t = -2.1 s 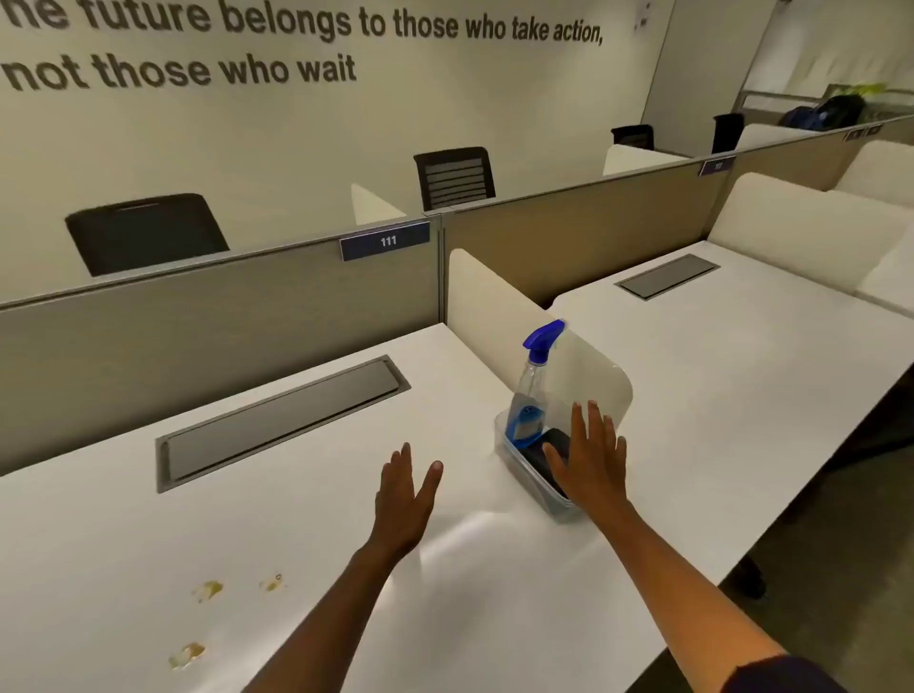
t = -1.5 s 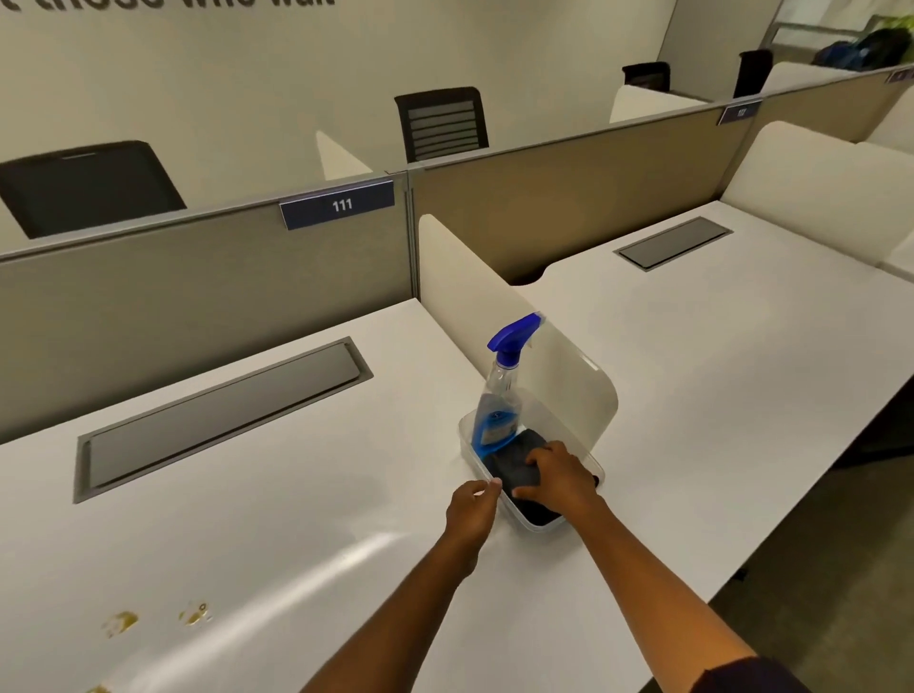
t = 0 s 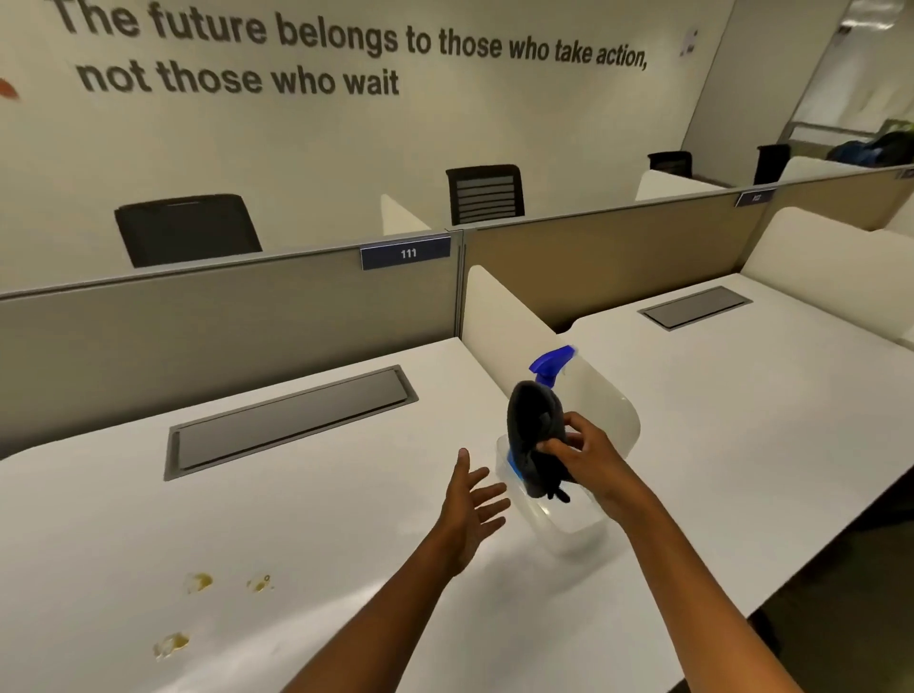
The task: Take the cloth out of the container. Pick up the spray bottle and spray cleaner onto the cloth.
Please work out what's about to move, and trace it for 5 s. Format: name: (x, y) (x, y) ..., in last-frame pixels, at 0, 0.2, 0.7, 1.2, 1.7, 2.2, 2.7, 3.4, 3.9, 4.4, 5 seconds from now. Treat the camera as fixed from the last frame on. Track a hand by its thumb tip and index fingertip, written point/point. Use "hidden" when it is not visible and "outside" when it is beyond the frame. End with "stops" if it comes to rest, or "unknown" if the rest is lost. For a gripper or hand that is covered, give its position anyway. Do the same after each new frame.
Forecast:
dark grey cloth: (536, 437) (500, 444) (433, 511) (432, 514) (431, 496) (403, 488) (360, 467) (257, 451) (198, 471) (217, 473) (296, 458)
blue spray bottle: (543, 376) (543, 376) (543, 376) (543, 376) (543, 376) (529, 414) (498, 363) (276, 500) (237, 634) (282, 620) (423, 563)
left hand: (468, 453)/(491, 473) (431, 449)/(479, 468) (358, 481)/(429, 480) (357, 485)/(422, 485) (368, 466)/(423, 468) (340, 459)/(393, 461) (291, 441)/(348, 440) (167, 441)/(243, 425) (94, 464)/(186, 443) (118, 459)/(209, 442) (216, 437)/(282, 434)
right hand: (536, 440)/(542, 427) (521, 444)/(506, 423) (466, 508)/(440, 506) (487, 484)/(483, 483) (527, 387)/(573, 372) (526, 381)/(560, 374) (497, 317)/(502, 307) (279, 397)/(268, 385) (187, 535)/(223, 548) (203, 554)/(256, 546) (366, 525)/(386, 510)

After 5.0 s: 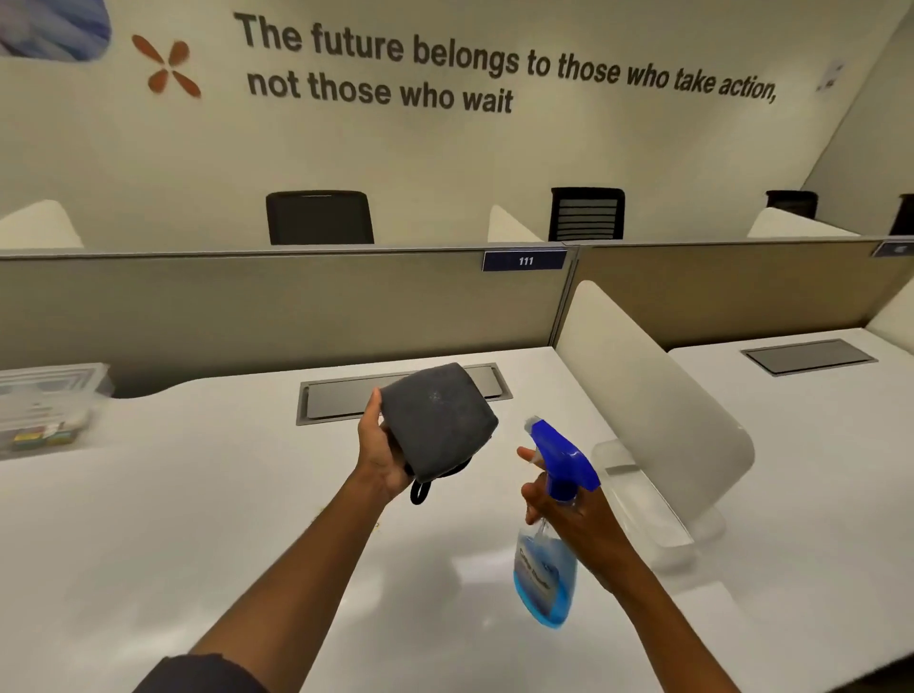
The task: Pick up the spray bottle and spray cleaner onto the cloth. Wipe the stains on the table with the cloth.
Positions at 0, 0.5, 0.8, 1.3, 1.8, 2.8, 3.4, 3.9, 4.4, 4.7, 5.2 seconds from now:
dark grey cloth: (437, 420) (468, 433) (479, 444) (469, 456) (475, 483) (537, 509) (408, 509) (180, 592) (379, 527) (483, 520) (304, 540)
blue spray bottle: (551, 529) (630, 564) (629, 561) (640, 580) stops
left hand: (382, 389)/(428, 398) (418, 400)/(461, 411) (431, 409)/(473, 420) (419, 420)/(463, 432) (428, 443)/(459, 449) (238, 539)/(222, 511) (82, 610)/(72, 580) (67, 618)/(60, 584) (133, 594)/(126, 561) (134, 594)/(127, 563) (77, 611)/(67, 583)
right hand: (524, 478)/(523, 475) (631, 528)/(634, 508) (630, 527)/(640, 505) (587, 599)/(649, 615) (523, 505)/(467, 504) (531, 505)/(548, 499) (392, 534)/(401, 493) (144, 675)/(150, 603) (375, 562)/(374, 518) (473, 549)/(482, 514) (286, 574)/(288, 526)

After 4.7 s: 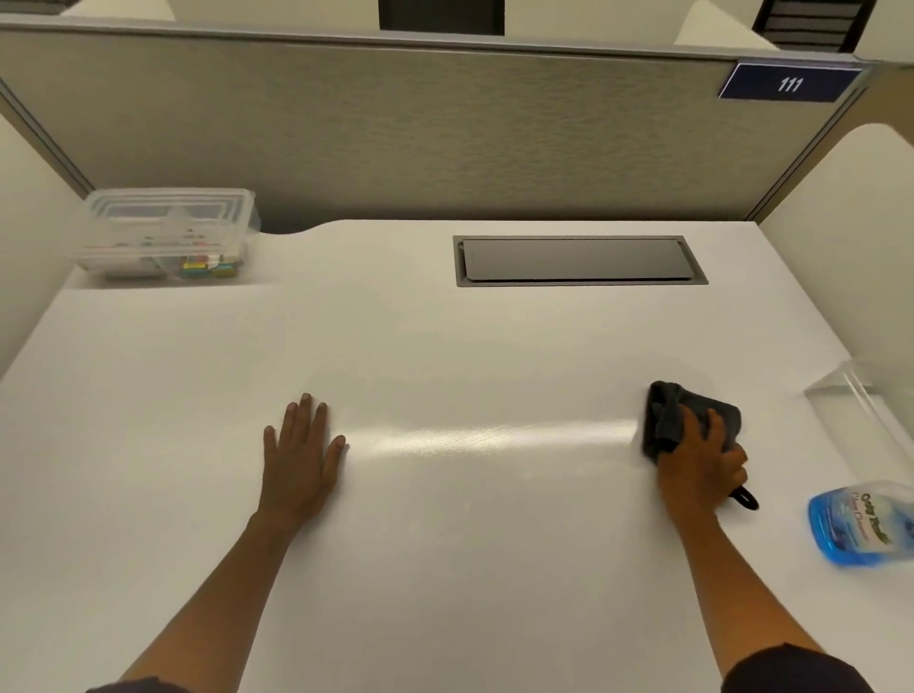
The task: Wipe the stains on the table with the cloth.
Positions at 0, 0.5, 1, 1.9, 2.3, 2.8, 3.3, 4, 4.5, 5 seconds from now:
dark grey cloth: (690, 423) (496, 415) (400, 463) (663, 380) (435, 375) (413, 473) (653, 457) (416, 508) (554, 509) (903, 447)
left hand: (338, 440)/(319, 408) (293, 449)/(271, 418) (292, 447)/(265, 415) (326, 432)/(287, 398) (313, 426)/(285, 396) (299, 424)/(285, 401) (320, 434)/(290, 404) (328, 443)/(302, 412) (420, 410)/(395, 378) (625, 407)/(604, 369)
right hand: (674, 450)/(687, 416) (478, 444)/(480, 398) (396, 522)/(383, 468) (633, 391)/(660, 366) (414, 413)/(416, 366) (387, 551)/(389, 478) (636, 488)/(651, 446) (379, 568)/(374, 528) (562, 492)/(539, 475) outside/(834, 421)

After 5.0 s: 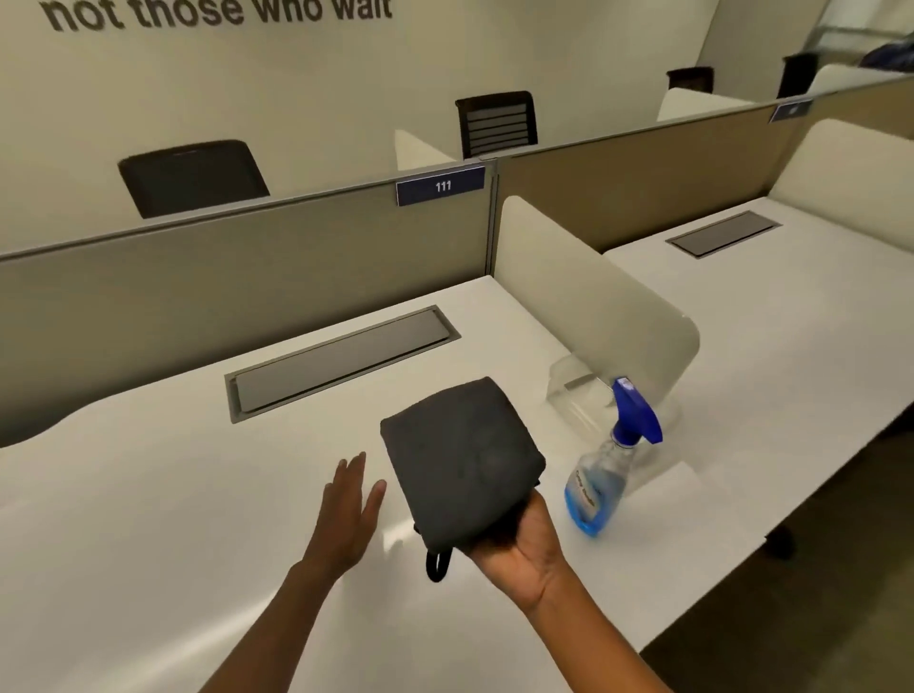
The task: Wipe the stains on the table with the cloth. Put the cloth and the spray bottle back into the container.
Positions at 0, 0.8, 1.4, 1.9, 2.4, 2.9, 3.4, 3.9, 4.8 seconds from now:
dark grey cloth: (461, 463) (734, 290) (654, 343) (610, 397) (629, 407) (624, 409) (632, 407) stops
blue spray bottle: (610, 462) (610, 462) (610, 462) (610, 462) (610, 462) (610, 462) (610, 462) (610, 454) (620, 320)
left hand: (378, 484)/(360, 455) (537, 416)/(515, 403) (587, 403)/(562, 401) (596, 393)/(586, 403) (611, 386)/(577, 407) (590, 404)/(588, 399) unknown
right hand: (484, 463)/(445, 454) (764, 288)/(723, 274) (649, 343)/(650, 323) (603, 411)/(602, 384) (604, 407)/(613, 412) (609, 420)/(600, 401) (620, 473)/(596, 429) (618, 455)/(603, 426) (618, 306)/(629, 306)

